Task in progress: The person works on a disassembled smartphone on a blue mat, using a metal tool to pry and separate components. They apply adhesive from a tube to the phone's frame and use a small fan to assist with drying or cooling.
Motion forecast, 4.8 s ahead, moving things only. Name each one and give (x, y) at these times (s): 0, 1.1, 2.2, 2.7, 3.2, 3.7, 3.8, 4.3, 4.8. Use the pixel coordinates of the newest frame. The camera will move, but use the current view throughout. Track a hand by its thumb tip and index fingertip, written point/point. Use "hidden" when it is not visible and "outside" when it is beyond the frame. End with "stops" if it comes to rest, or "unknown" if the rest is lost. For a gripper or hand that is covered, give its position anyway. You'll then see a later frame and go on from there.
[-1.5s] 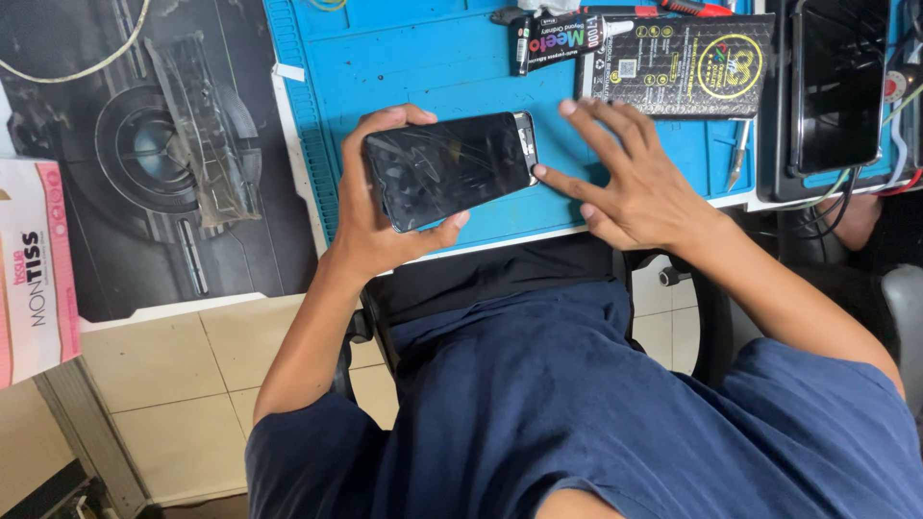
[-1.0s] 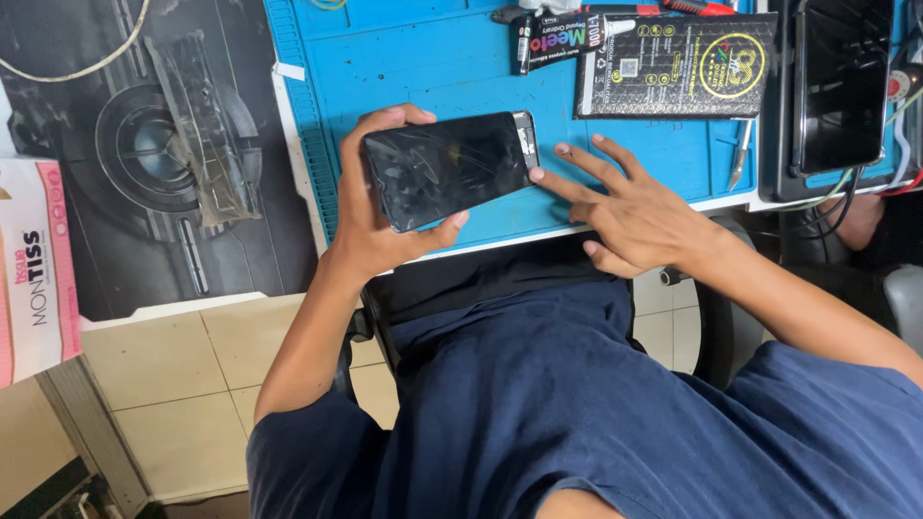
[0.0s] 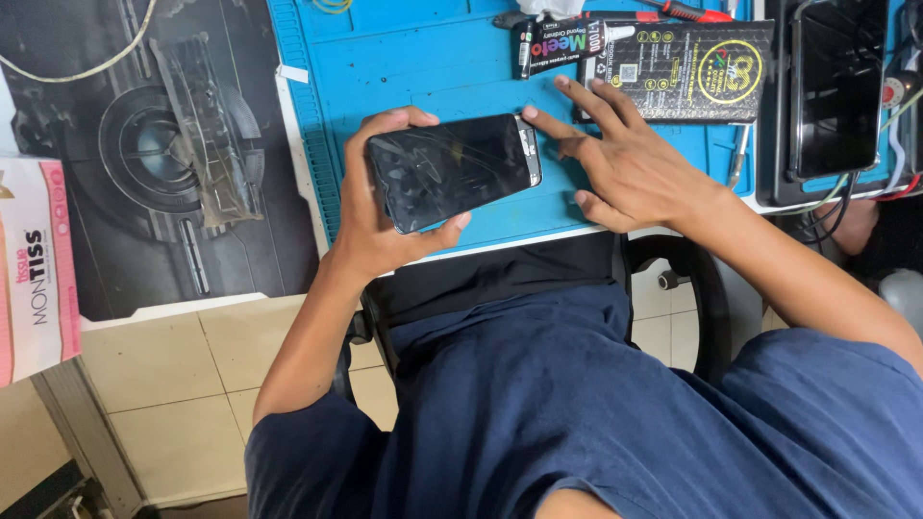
right hand: (570, 196)/(572, 154) (611, 171)/(621, 170) (660, 76)/(659, 73) (667, 59)/(651, 42) (696, 30)/(678, 29) (694, 43)/(695, 60) (705, 32)/(689, 36) (708, 23)/(710, 35) (703, 21)/(728, 22)

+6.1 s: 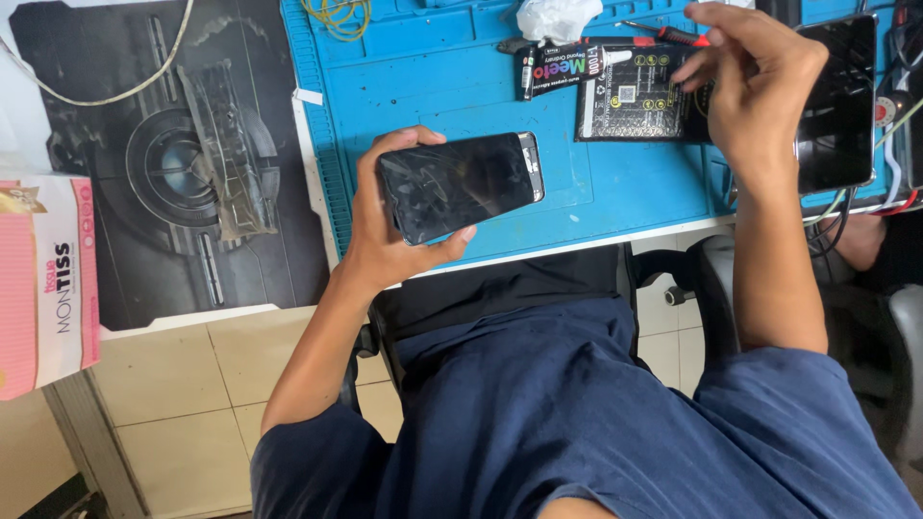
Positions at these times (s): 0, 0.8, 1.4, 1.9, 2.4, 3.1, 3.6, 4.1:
left hand: (471, 229)/(411, 136) (473, 230)/(413, 136) (471, 230)/(411, 137) (471, 228)/(411, 135) (472, 229)/(412, 135) (475, 228)/(416, 134) (474, 226)/(413, 134) (472, 234)/(397, 124)
right hand: (728, 41)/(692, 20) (702, 49)/(706, 37) (715, 37)/(728, 36) (709, 48)/(740, 71) (722, 49)/(742, 63) (697, 77)/(723, 77) (540, 214)/(535, 107) (491, 225)/(476, 135)

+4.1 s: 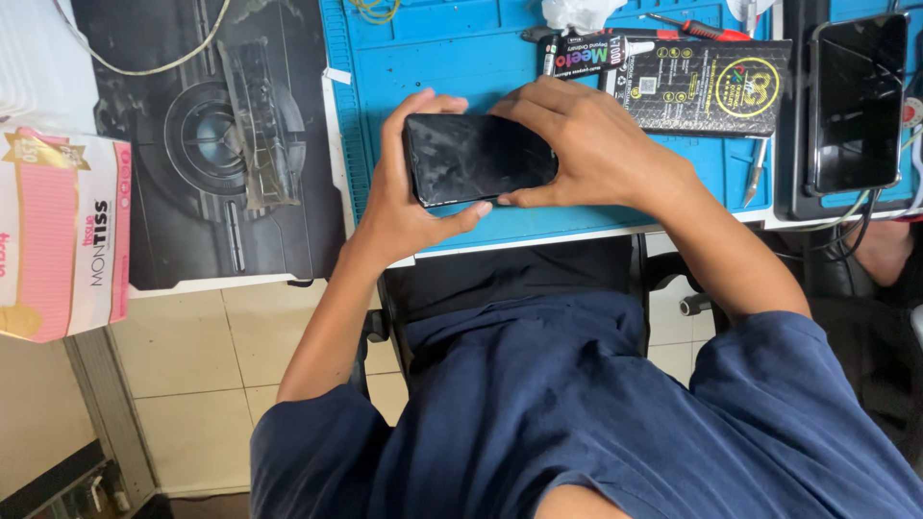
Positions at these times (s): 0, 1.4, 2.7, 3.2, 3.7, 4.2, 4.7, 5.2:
black smartphone with loose screen: (482, 157) (528, 133) (575, 119) (605, 138) (576, 170) (592, 123) (584, 108) (594, 101)
left hand: (490, 208)/(426, 91) (560, 190)/(512, 68) (592, 72)/(617, 56) (597, 76)/(640, 88) (565, 38)/(635, 92) (546, 218)/(522, 14) (538, 187)/(512, 13) (533, 198)/(513, 10)
right hand: (509, 202)/(500, 111) (552, 186)/(556, 90) (669, 147)/(687, 62) (604, 173)/(559, 151) (604, 196)/(562, 96) (558, 216)/(589, 48) (564, 211)/(582, 14) (583, 201)/(597, 0)

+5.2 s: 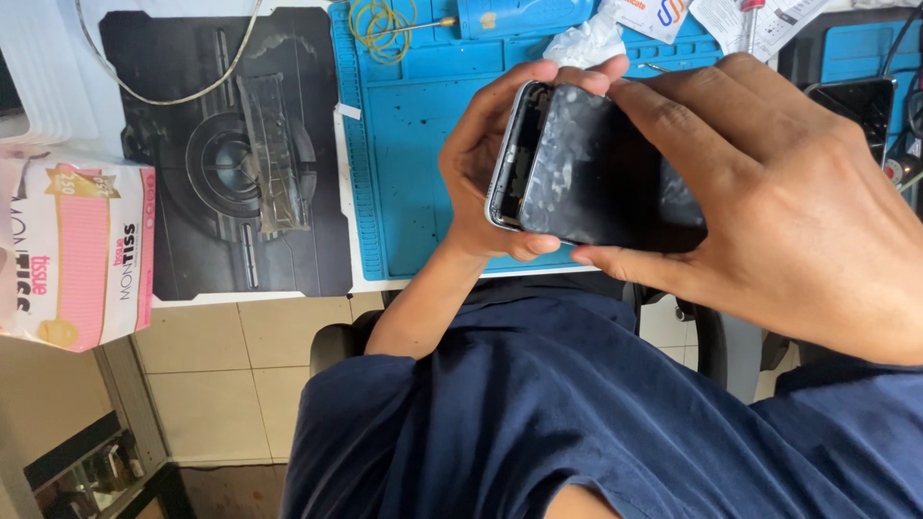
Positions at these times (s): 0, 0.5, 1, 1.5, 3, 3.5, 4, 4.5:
black smartphone with loose screen: (620, 170) (656, 170) (687, 159) (694, 175) (626, 209) (586, 200) (631, 193) (633, 214)
left hand: (554, 254)/(546, 77) (582, 277)/(570, 63) (554, 239)/(554, 81) (564, 235)/(569, 105) (502, 127)/(499, 162) (491, 109)/(490, 80) (560, 254)/(574, 113) (621, 267)/(621, 148)
right hand: (603, 261)/(630, 79) (637, 245)/(657, 83) (682, 234)/(696, 72) (698, 238)/(692, 84) (614, 267)/(631, 152) (577, 249)/(592, 146) (616, 249)/(649, 135) (619, 266)/(678, 90)

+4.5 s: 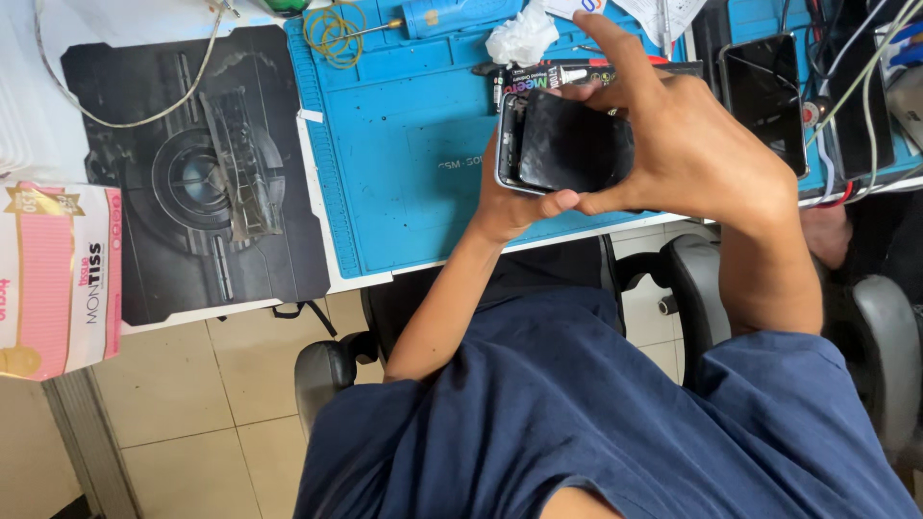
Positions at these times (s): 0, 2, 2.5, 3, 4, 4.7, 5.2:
black smartphone with loose screen: (577, 146) (558, 151) (555, 149) (542, 145) (536, 137) (546, 124) (496, 132)
small green and black box fan: hidden hidden hidden hidden (643, 96) outside outside
left hand: (577, 198)/(557, 95) (519, 165)/(531, 90) (512, 167)/(528, 88) (521, 179)/(512, 84) (535, 186)/(543, 69) (493, 144)/(598, 63) (438, 140)/(553, 75)

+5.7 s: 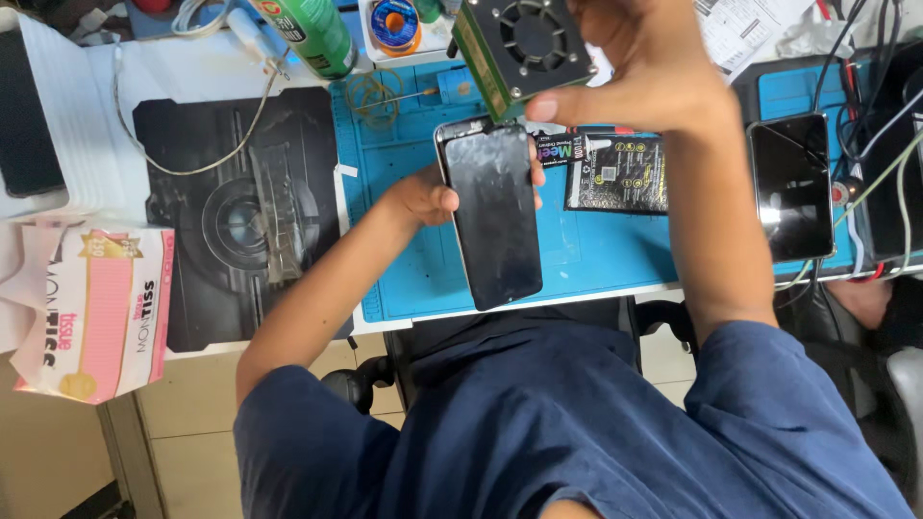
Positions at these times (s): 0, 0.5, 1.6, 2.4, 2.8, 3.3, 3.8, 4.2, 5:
black smartphone with loose screen: (492, 213) (499, 222) (505, 229) stops
small green and black box fan: (522, 50) (550, 79) (565, 103) (525, 131) (544, 121) (540, 121) (531, 121) (532, 126) (558, 102)
left hand: (453, 204)/(534, 153) (462, 211)/(535, 168) (468, 221)/(538, 178) (472, 222)/(538, 184) (472, 220)/(536, 179) (475, 220)/(535, 177) (477, 217)/(536, 173) stops
right hand: (542, 118)/outside (559, 122)/(545, 44) (549, 146)/(567, 58) (527, 177)/(530, 84) (525, 164)/(544, 75) (523, 164)/(539, 76) (518, 172)/(530, 75) (519, 170)/(531, 80) (549, 140)/(553, 60)

